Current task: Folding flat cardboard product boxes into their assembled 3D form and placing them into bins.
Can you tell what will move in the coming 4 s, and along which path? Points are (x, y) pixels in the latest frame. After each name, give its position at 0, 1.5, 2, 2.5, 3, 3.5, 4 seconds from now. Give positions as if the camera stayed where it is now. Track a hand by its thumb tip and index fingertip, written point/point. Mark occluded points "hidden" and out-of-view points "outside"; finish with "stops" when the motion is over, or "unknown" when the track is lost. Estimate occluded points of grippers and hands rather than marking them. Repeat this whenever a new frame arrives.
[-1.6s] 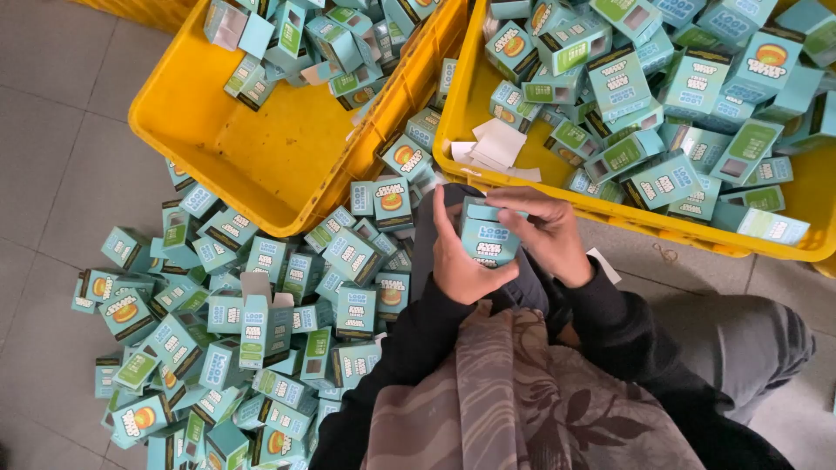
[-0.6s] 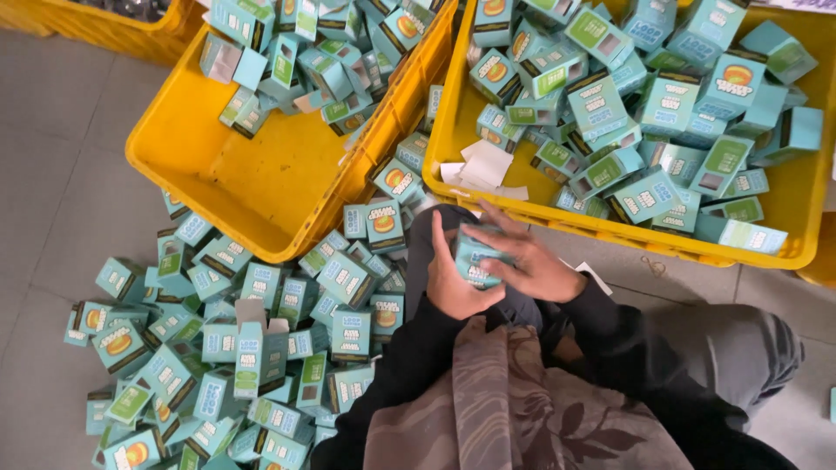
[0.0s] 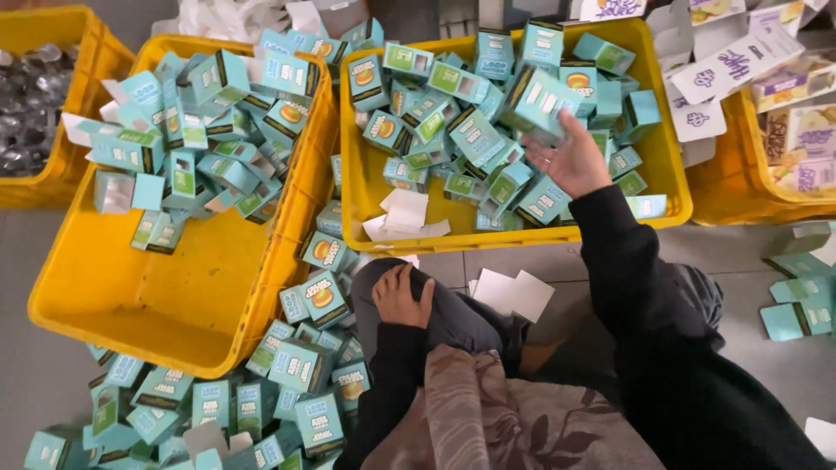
teal cracker box: (538, 104) (579, 107) stops
teal cracker box: (799, 311) (799, 311) (678, 236) (468, 275) (454, 274) (449, 283) (467, 276)
left hand: (435, 279)/(412, 264) (426, 280)/(412, 262) (489, 276)/(472, 250) (466, 296)/(484, 247) (426, 266)/(424, 240) (459, 297)/(398, 242) (429, 298)/(385, 247)
right hand: (567, 107)/(546, 118) (784, 319)/(774, 317) (674, 291)/(683, 282) (519, 296)/(505, 289) (484, 266)/(473, 221) (486, 267)/(471, 226) (495, 251)/(479, 213)

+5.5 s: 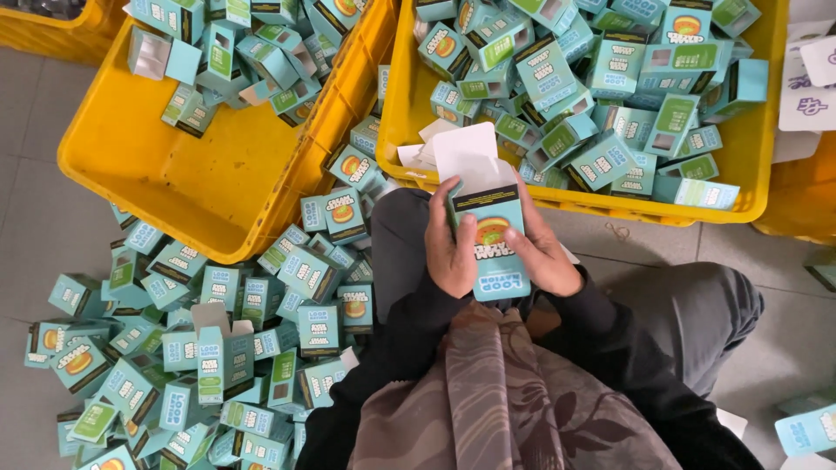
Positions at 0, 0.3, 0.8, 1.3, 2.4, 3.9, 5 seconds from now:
teal cracker box: (490, 235) (505, 251) (499, 255) (497, 235) (494, 236) (412, 231) (413, 231)
left hand: (465, 212)/(456, 173) (485, 229)/(483, 198) (482, 230)/(477, 191) (514, 261)/(470, 172) (510, 265)/(454, 172) (399, 226)/(430, 218) (396, 224)/(434, 226)
right hand: (514, 226)/(517, 172) (524, 223)/(519, 205) (518, 223)/(540, 161) (519, 205)/(519, 200) (495, 218)/(484, 195) (455, 172)/(459, 160) (457, 178)/(457, 150)

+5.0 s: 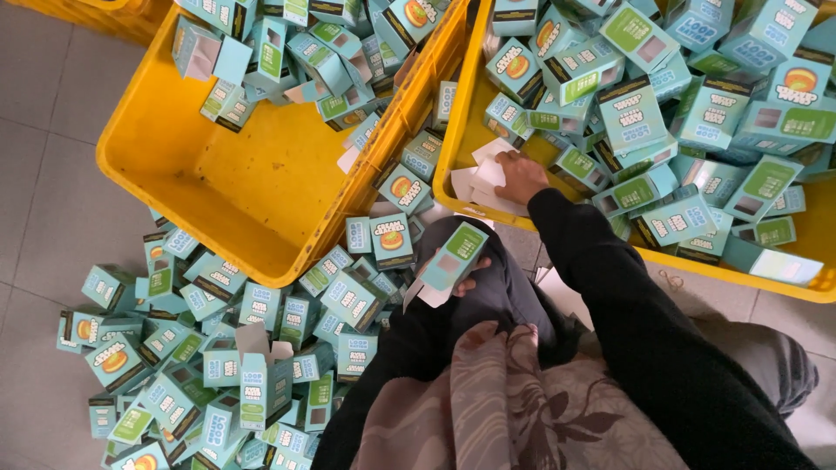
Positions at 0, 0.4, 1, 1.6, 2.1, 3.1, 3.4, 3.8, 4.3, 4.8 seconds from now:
teal cracker box: (453, 258) (459, 253) (472, 227) (474, 235) (474, 232) (490, 261) (560, 297) (661, 378) (670, 428) (639, 381)
white card insert: (494, 167) (492, 164) (540, 150) (491, 245) (491, 243) (491, 240) (548, 270) (613, 305) hidden hidden
left hand: (434, 247)/(476, 253) (441, 240)/(480, 247) (444, 207)/(474, 218) (453, 212)/(470, 219) (455, 210)/(469, 218) (467, 221)/(485, 233) (494, 240)/(529, 247) (612, 369)/(580, 282) (617, 392)/(606, 336) (616, 347)/(553, 263)
right hand: (497, 190)/(499, 159) (503, 179)/(503, 161) (537, 165)/(546, 133) (493, 260)/(486, 258) (480, 255)/(487, 258) (542, 283)/(532, 257) (570, 313)/(585, 259) (603, 348)/(666, 288) (631, 361)/(642, 354) (607, 329)/(621, 320)

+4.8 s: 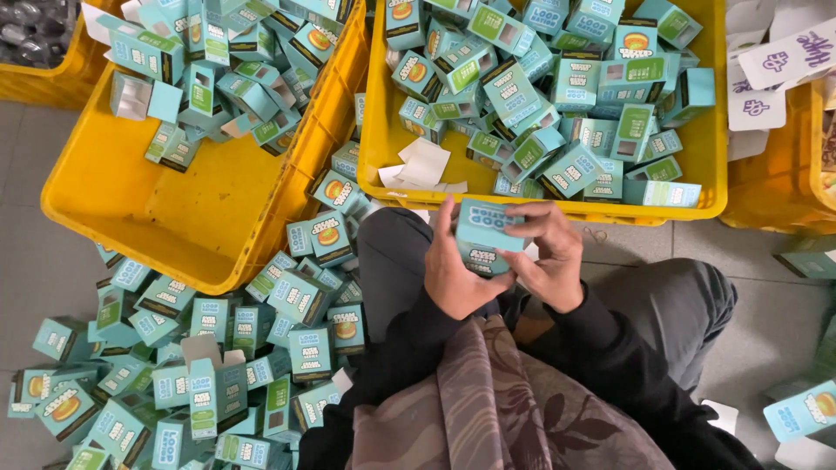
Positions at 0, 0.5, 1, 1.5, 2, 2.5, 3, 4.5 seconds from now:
teal cracker box: (490, 236) (487, 241) (484, 239) (478, 233) (497, 230) (548, 83) stops
teal cracker box: (806, 411) (806, 411) (806, 411) (806, 411) (806, 411) (806, 411) hidden (404, 237)
left hand: (518, 262)/(448, 196) (506, 267)/(443, 204) (506, 264)/(431, 198) (504, 252)/(418, 193) (519, 277)/(436, 206) (445, 237)/(434, 217) (449, 236)/(447, 225) (429, 242)/(386, 215)
right hand: (502, 242)/(509, 231) (495, 227)/(491, 211) (497, 245)/(481, 197) (479, 252)/(450, 224) (512, 226)/(504, 177) (664, 69)/(674, 38) (807, 364)/outside (450, 166)/(452, 154)

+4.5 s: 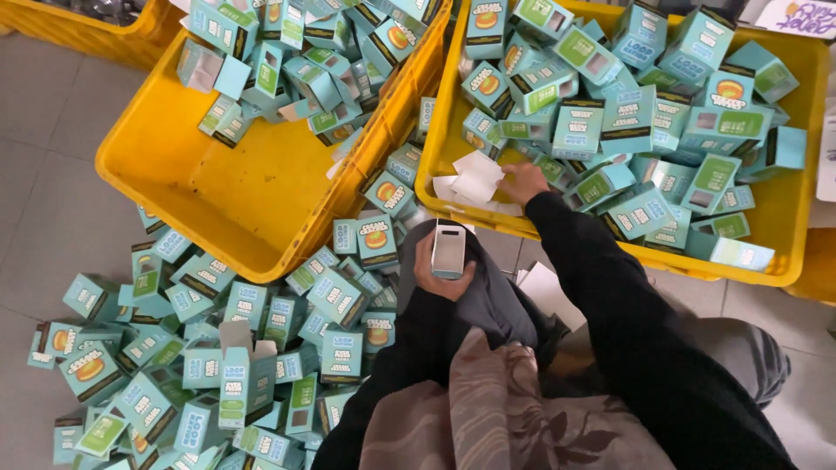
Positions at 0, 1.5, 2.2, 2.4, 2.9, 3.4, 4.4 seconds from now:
white card insert: (477, 179) (477, 179) (474, 181) (484, 174) (488, 261) (524, 230) (457, 240)
right hand: (498, 183)/(502, 171) (485, 183)/(496, 184) (486, 197)/(478, 183) (499, 173)/(498, 159) (489, 273)/(494, 252) (515, 250)/(524, 220) (468, 246)/(463, 249)

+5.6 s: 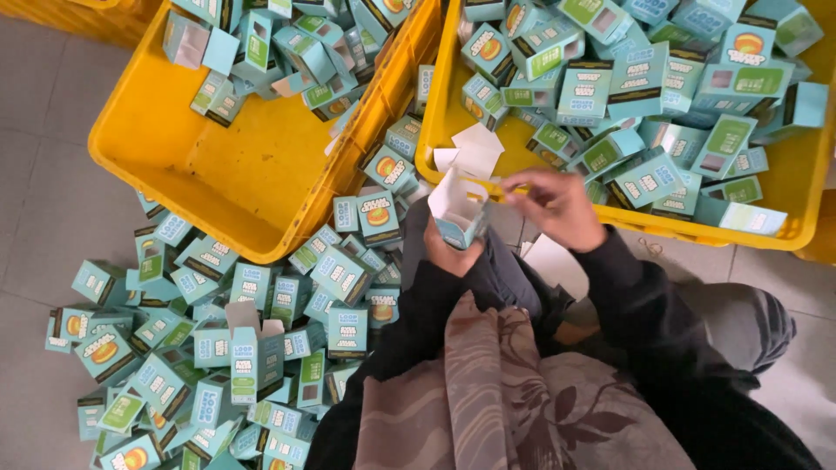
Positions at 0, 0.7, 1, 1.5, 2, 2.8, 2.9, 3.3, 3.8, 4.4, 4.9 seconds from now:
teal cracker box: (460, 214) (567, 279) (576, 289) (613, 273) (612, 250) (607, 256) (605, 256) (605, 257) (593, 250) (560, 269) (733, 159)
left hand: (486, 237)/(464, 208) (570, 290)/(562, 227) (582, 280)/(574, 247) (629, 269)/(615, 212) (627, 289)/(605, 187) (615, 292)/(585, 204) (610, 288)/(582, 199) (606, 291)/(566, 194) (596, 288)/(553, 189) (563, 297)/(530, 209) (497, 220)/(475, 190)
right hand: (505, 202)/(499, 182) (601, 265)/(588, 257) (611, 279)/(625, 257) (639, 261)/(733, 185) (645, 249)/(711, 192) (622, 267)/(686, 244) (644, 291)/(639, 253) (621, 257)/(623, 219) (613, 241)/(607, 214) (561, 270)/(563, 229) (756, 166)/(751, 159)

